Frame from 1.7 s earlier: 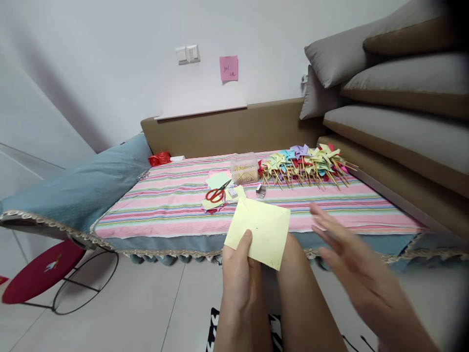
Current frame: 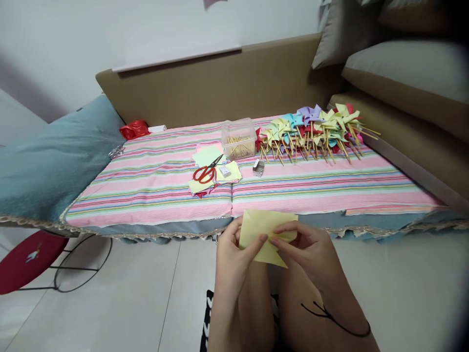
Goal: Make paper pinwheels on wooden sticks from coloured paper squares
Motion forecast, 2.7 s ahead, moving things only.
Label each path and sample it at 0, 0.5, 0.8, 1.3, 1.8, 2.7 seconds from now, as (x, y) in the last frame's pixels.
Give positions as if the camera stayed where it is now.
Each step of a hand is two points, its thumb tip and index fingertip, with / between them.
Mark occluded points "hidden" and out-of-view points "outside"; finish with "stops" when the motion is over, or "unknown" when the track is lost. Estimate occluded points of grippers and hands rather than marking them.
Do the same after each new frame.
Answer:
yellow paper square with diagonal cuts: (267, 236) (268, 230) (270, 231) (271, 241) (267, 271) (268, 258)
left hand: (266, 234)/(258, 220) (266, 226)/(253, 218) (269, 230)/(250, 216) (256, 226)/(248, 221) (259, 239)/(257, 229) (264, 247)/(261, 242)
right hand: (272, 238)/(276, 231) (281, 228)/(301, 202) (281, 230)/(301, 203) (283, 238)/(298, 206) (270, 262)/(272, 220) (271, 252)/(278, 215)

